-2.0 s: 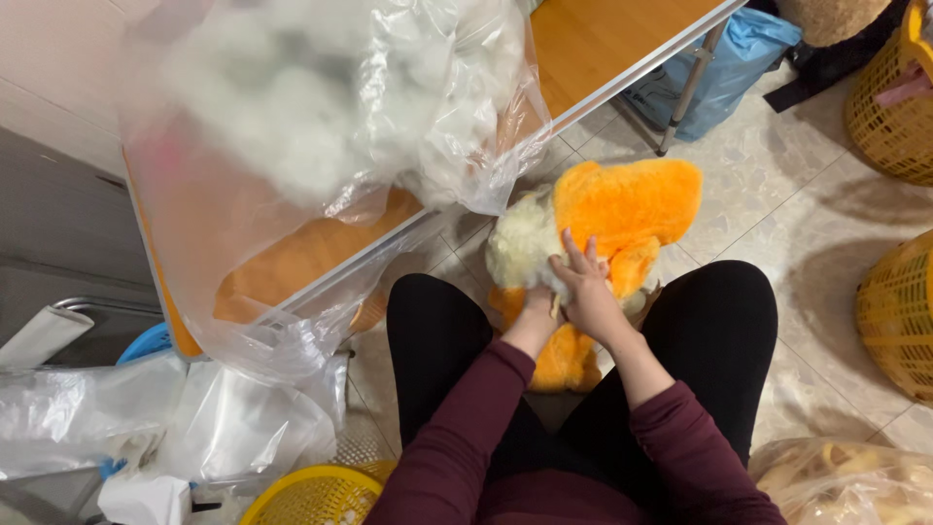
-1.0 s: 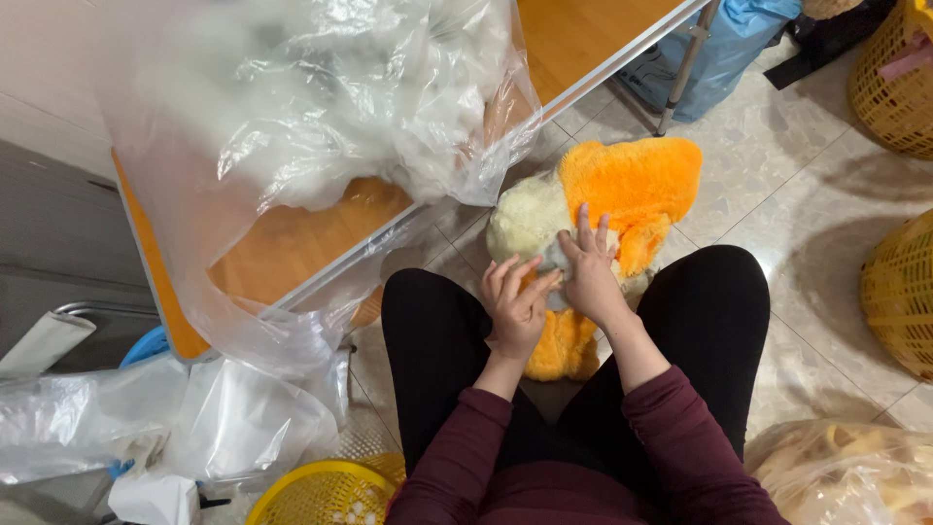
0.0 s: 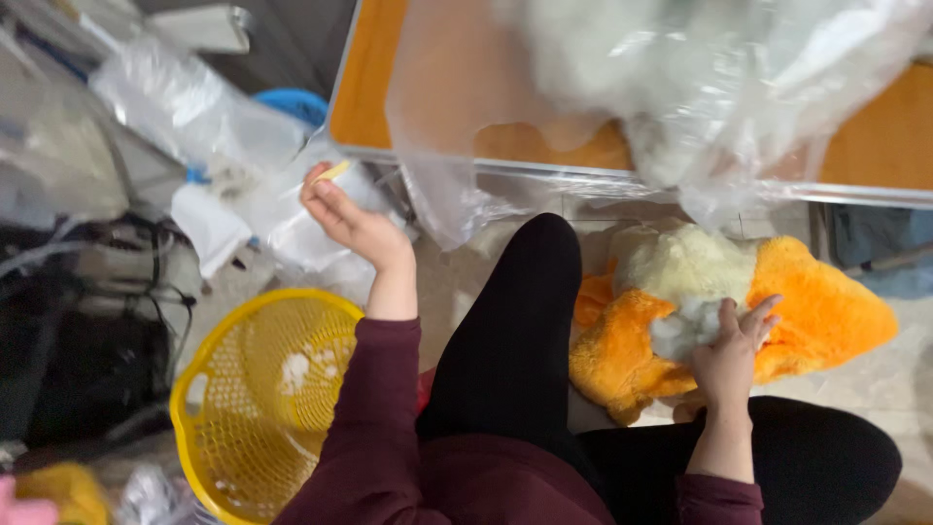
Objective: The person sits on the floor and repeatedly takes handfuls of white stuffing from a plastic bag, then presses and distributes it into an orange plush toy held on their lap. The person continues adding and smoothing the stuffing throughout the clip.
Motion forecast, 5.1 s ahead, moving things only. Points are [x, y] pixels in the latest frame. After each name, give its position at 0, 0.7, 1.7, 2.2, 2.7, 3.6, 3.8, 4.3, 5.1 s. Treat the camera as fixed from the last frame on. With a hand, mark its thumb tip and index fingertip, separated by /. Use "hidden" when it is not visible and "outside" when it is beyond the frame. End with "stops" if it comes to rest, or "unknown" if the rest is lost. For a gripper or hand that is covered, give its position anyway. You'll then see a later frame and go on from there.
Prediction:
orange and cream plush toy: [714, 314] [706, 314] [799, 354] [813, 350] [803, 357] [798, 356] [803, 351] stops
left hand: [330, 186]/[333, 170] [461, 196]/[457, 193] [721, 351]/[733, 344] [710, 337]/[711, 323] [685, 329]/[685, 329] [719, 360]/[700, 350] [725, 361]/[703, 350] [716, 353]/[701, 345] [713, 356]/[694, 350]
right hand: [711, 347]/[723, 297] [724, 365]/[746, 316] [734, 398]/[784, 361] [726, 394]/[772, 351] [737, 407]/[768, 363] [777, 428]/[791, 385] [784, 427]/[813, 385] [732, 430]/[736, 400] [767, 339]/[780, 312]

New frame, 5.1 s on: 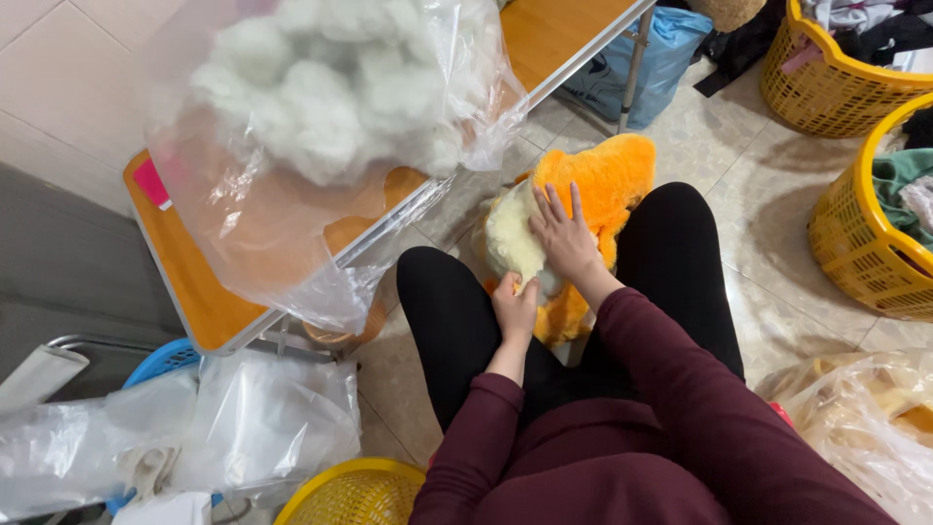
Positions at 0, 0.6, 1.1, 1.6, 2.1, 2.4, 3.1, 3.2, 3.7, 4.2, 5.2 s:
left hand: [534, 279]/[524, 287] [536, 279]/[526, 285] [529, 277]/[518, 284] [534, 280]/[523, 285] [535, 282]/[522, 286] [535, 281]/[523, 285] [550, 294]/[541, 289] [548, 293]/[540, 290] [531, 284]/[525, 290] [539, 292]/[531, 292] [535, 281]/[528, 284]
right hand: [547, 241]/[536, 220] [564, 266]/[587, 227] [575, 314]/[553, 273] [558, 290]/[552, 272] [552, 306]/[549, 277] [558, 301]/[550, 267] [573, 233]/[567, 221] [572, 235]/[566, 222] [558, 280]/[548, 241] [560, 239]/[554, 229] [572, 294]/[564, 234]

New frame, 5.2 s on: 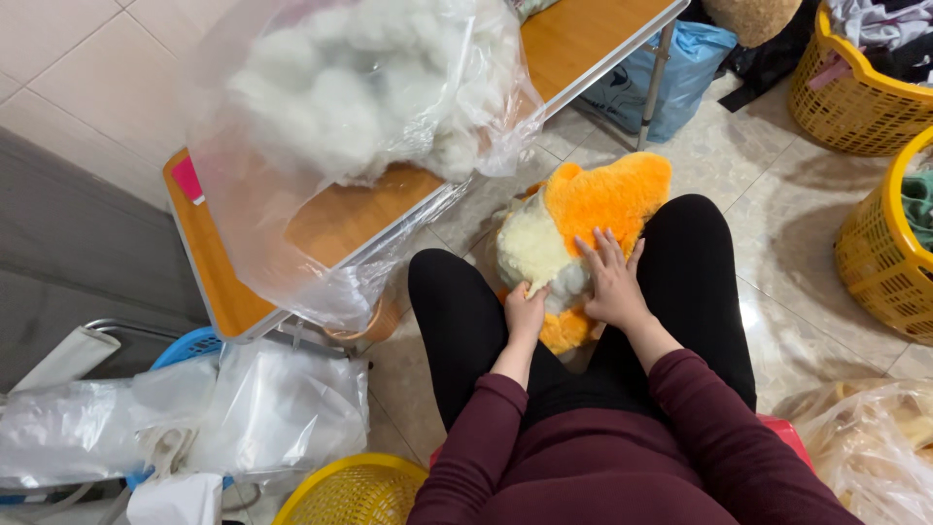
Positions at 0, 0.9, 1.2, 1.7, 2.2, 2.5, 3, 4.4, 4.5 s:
left hand: [548, 285]/[541, 288] [550, 292]/[544, 294] [563, 299]/[555, 297] [544, 284]/[544, 285] [541, 290]/[540, 285] [533, 292]/[534, 285] [548, 297]/[540, 290] [551, 297]/[561, 283] [556, 295]/[560, 289]
right hand: [584, 299]/[577, 240] [568, 291]/[556, 234] [577, 253]/[557, 210] [554, 283]/[546, 221] [554, 257]/[538, 230] [574, 285]/[584, 232] [570, 280]/[588, 230] [576, 276]/[576, 246] [580, 263]/[577, 243]

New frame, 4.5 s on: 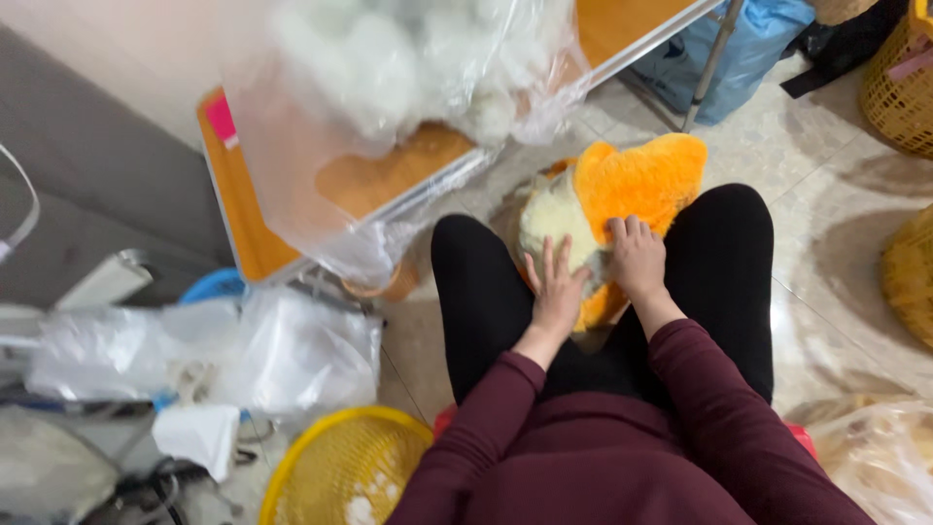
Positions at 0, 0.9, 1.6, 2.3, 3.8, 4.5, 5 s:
left hand: [583, 277]/[588, 271] [566, 296]/[579, 259] [569, 302]/[582, 253] [564, 302]/[583, 256] [572, 300]/[581, 256] [573, 294]/[589, 255] [568, 300]/[585, 256]
right hand: [612, 248]/[611, 227] [601, 269]/[641, 222] [590, 264]/[629, 211] [580, 270]/[584, 218] [610, 265]/[645, 204] [595, 257]/[609, 206] [591, 261]/[611, 210]

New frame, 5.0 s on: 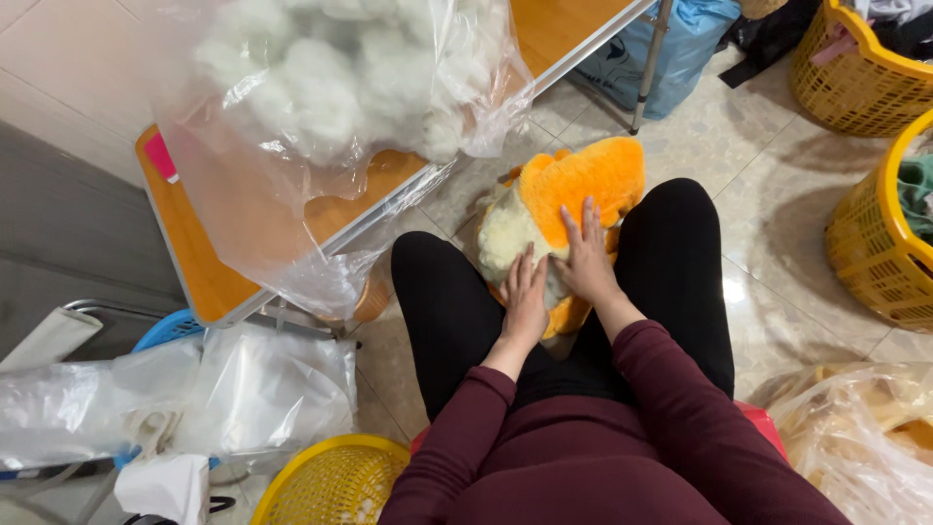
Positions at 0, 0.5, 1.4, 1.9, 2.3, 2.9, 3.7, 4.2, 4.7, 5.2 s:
small clump of white stuffing: [440, 133] [440, 133] [440, 133] [440, 133] [440, 133] [440, 133] [440, 133] [417, 136] [412, 163] [542, 270]
left hand: [534, 298]/[546, 254] [521, 286]/[526, 243] [523, 289]/[531, 244] [529, 282]/[524, 242] [525, 263]/[508, 237] [536, 269]/[513, 239] [459, 199]/[440, 159] [417, 195]/[395, 158] [401, 199]/[383, 177] [524, 283]/[531, 260]
right hand: [553, 257]/[566, 206] [533, 273]/[575, 209] [554, 277]/[576, 217] [562, 273]/[570, 218] [565, 275]/[570, 217] [562, 274]/[561, 217] [559, 274]/[555, 219] [558, 271]/[552, 215] [561, 274]/[553, 218] [564, 275]/[558, 214]

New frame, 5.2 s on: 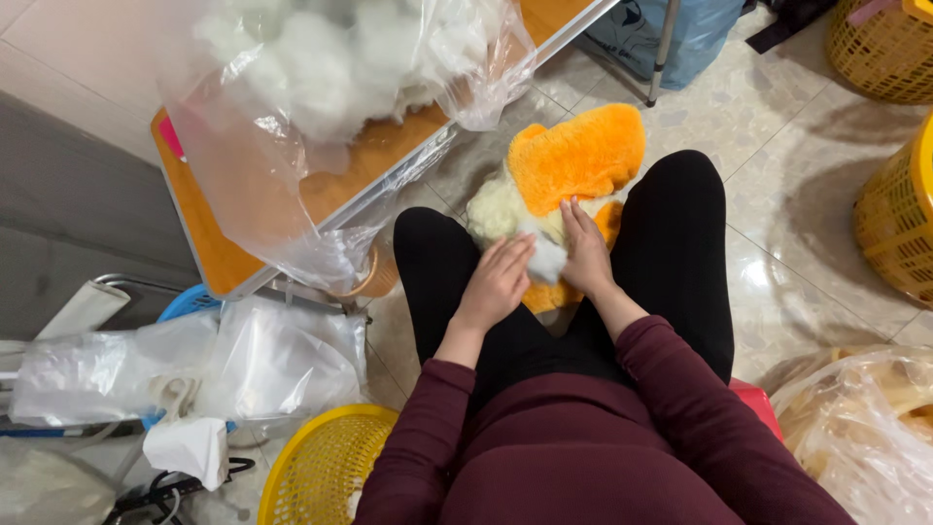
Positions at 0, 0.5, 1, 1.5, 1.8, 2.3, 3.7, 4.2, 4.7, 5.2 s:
left hand: [527, 272]/[534, 248] [539, 261]/[549, 247] [546, 290]/[530, 283] [534, 270]/[522, 227] [516, 261]/[505, 219] [531, 262]/[510, 216] [522, 243]/[512, 233] [536, 248]/[510, 222] [533, 252]/[513, 255] [539, 251]/[527, 255]
right hand: [569, 264]/[564, 201] [570, 261]/[565, 201] [569, 263]/[563, 202] [571, 258]/[569, 199] [571, 257]/[565, 198] [574, 259]/[569, 202] [570, 272]/[546, 217] [569, 270]/[552, 209] [577, 257]/[573, 197] [573, 259]/[572, 196]

